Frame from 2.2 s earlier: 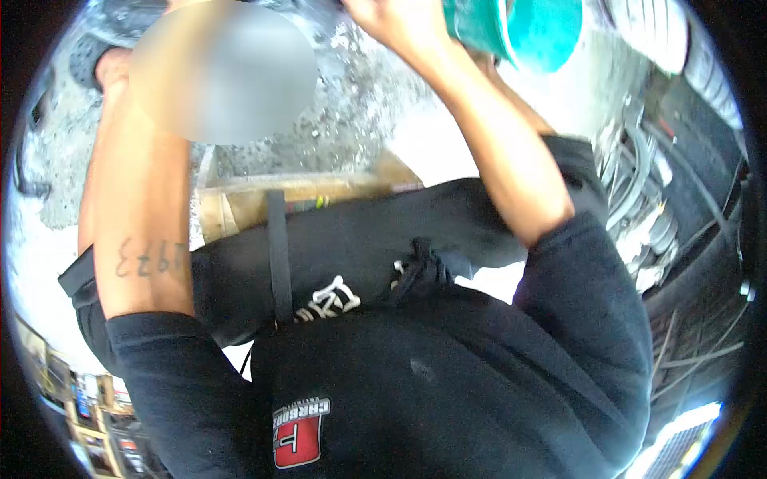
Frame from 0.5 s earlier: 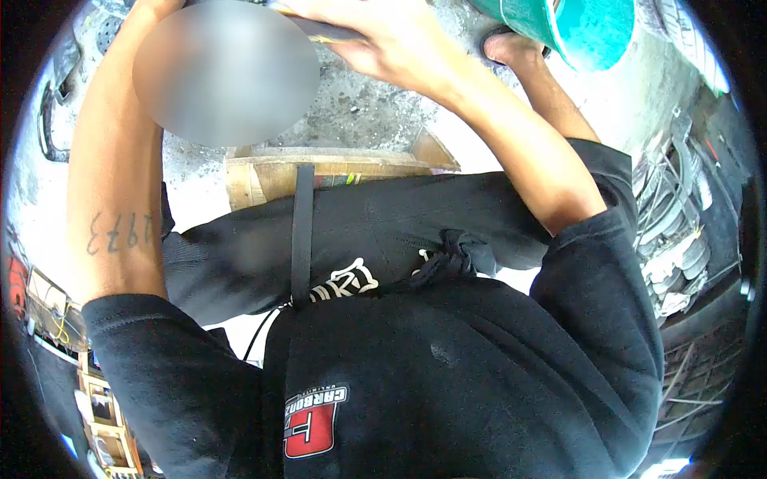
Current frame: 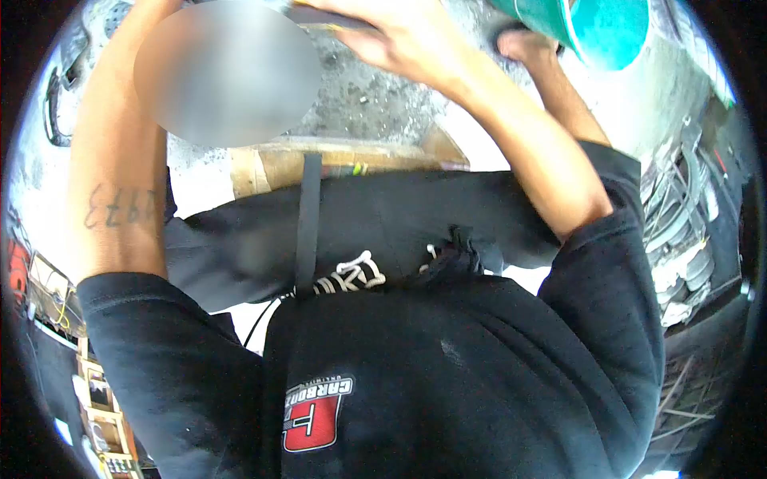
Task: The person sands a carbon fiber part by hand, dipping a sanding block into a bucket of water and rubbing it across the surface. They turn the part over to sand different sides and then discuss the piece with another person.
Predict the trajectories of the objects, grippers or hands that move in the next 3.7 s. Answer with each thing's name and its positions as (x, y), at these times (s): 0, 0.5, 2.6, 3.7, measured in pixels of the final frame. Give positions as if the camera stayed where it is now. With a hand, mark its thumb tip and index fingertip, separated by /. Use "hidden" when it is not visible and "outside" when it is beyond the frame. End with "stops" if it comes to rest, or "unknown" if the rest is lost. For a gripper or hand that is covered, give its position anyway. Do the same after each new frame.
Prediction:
dark sanding block: hidden (439, 6) outside outside

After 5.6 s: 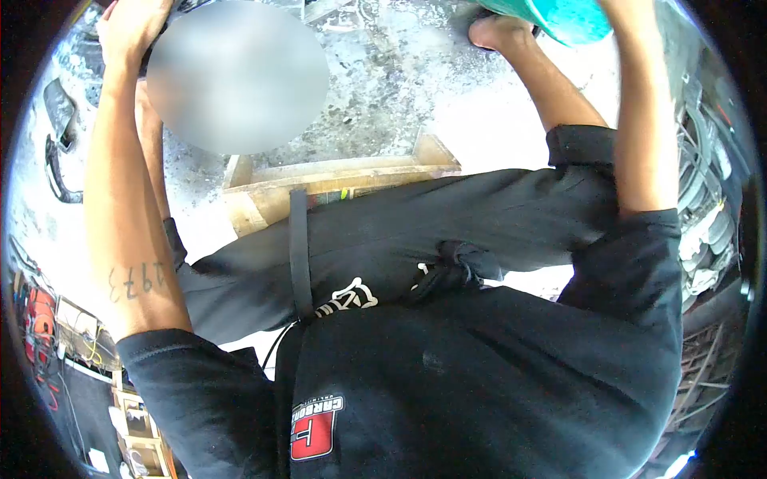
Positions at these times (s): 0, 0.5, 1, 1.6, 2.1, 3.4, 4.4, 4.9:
flat carbon fiber plate with holes: hidden hidden hidden hidden (258, 40) (252, 32) (248, 22) (245, 18)
dark sanding block: hidden hidden (363, 57) (385, 96) (335, 83) (316, 93) (387, 64) (349, 40)

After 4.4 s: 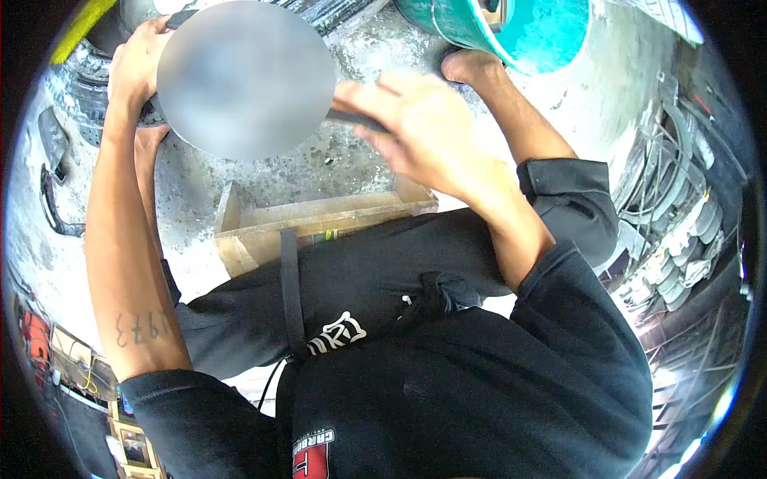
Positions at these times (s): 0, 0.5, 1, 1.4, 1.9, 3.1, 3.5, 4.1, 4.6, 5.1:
flat carbon fiber plate with holes: (230, 74) (228, 69) (231, 82) (226, 96) (236, 88) (204, 72) hidden hidden hidden (172, 287)
dark sanding block: (357, 120) (322, 98) (309, 96) (272, 59) (310, 97) (355, 111) hidden hidden hidden (503, 183)
left hand: (182, 27)/(188, 10) (212, 20)/(167, 38) (222, 15)/(176, 32) (220, 12)/(183, 23) (219, 15)/(177, 12) (171, 22)/(166, 21) unknown
right hand: (366, 128)/(330, 95) (320, 119)/(289, 76) (326, 105)/(275, 68) (287, 83)/(256, 52) (313, 104)/(277, 68) (362, 111)/(328, 65) unknown

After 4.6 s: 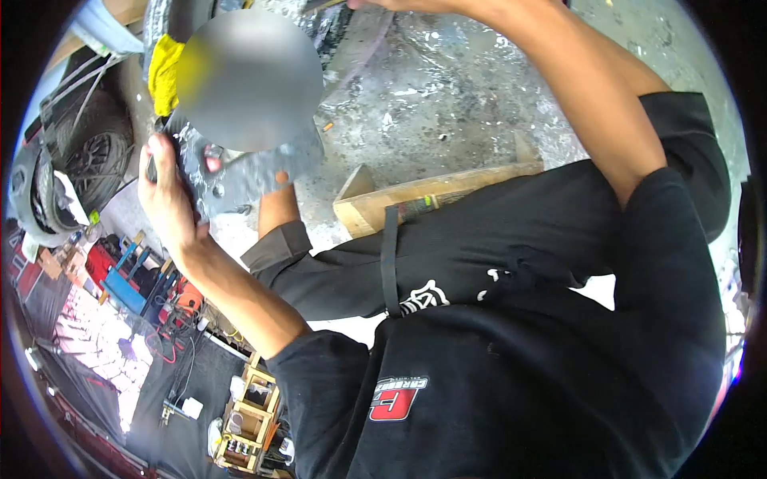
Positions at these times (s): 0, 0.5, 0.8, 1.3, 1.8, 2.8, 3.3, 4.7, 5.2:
flat carbon fiber plate with holes: hidden (226, 198) (226, 224) (248, 220) (257, 190) (279, 189) (275, 189) (306, 72) (310, 70)
dark sanding block: hidden (294, 92) (286, 108) (290, 179) (292, 161) (319, 151) (334, 140) outside outside

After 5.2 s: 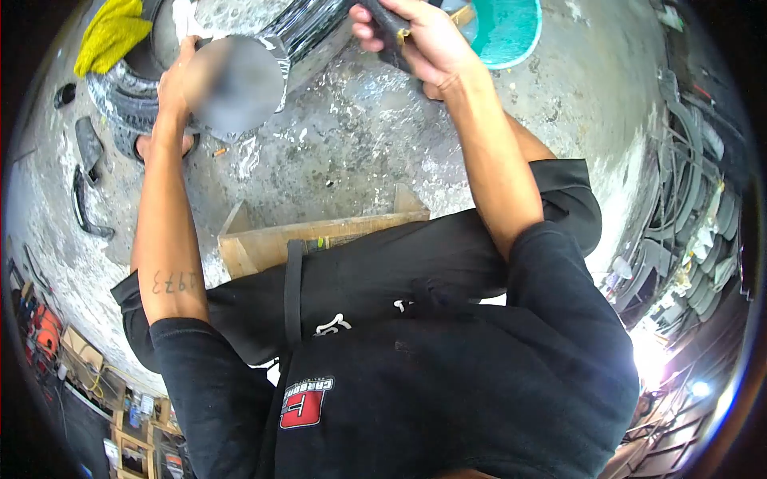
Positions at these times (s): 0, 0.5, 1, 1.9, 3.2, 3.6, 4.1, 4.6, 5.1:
flat carbon fiber plate with holes: (240, 81) (260, 91) (266, 100) (261, 98) (257, 99) (257, 94) (284, 83) (273, 78) (244, 65)
dark sanding block: (388, 29) (293, 96) (289, 99) (279, 94) (288, 102) (274, 83) (321, 109) (312, 88) (293, 63)
left hand: (221, 37)/(194, 40) (241, 44)/(195, 46) (249, 46)/(199, 48) (237, 48)/(211, 41) (243, 44)/(198, 46) (246, 45)/(200, 45) (249, 35)/(204, 50) (245, 32)/(197, 50) (217, 78)/(166, 61)
right hand: outside (271, 119)/(273, 86) (276, 112)/(274, 91) (273, 108)/(265, 86) (275, 116)/(267, 93) (270, 102)/(260, 76) (335, 120)/(266, 76) (325, 91)/(261, 50) (301, 79)/(255, 31)

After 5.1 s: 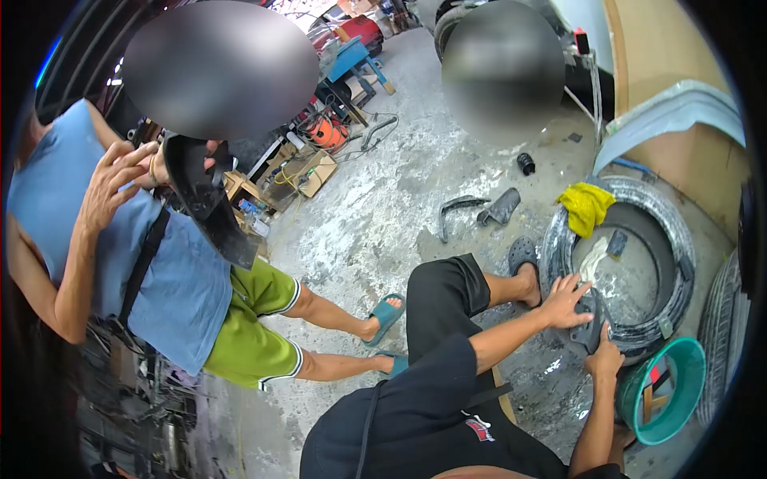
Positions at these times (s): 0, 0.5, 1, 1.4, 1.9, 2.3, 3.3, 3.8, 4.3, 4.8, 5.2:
dark sanding block: (599, 351) (605, 356) (616, 359) (616, 350) (628, 297) (623, 274) (608, 269) (609, 271) (612, 271) (628, 280) hidden
right hand: (592, 360)/(610, 319) (596, 370)/(612, 327) (607, 374)/(611, 334) (611, 369)/(610, 338) (623, 310)/(625, 280) (620, 286)/(622, 259) (605, 281)/(607, 258) (605, 282)/(608, 260) (609, 283)/(612, 261) (621, 289)/(623, 275) (665, 315)/(674, 305)

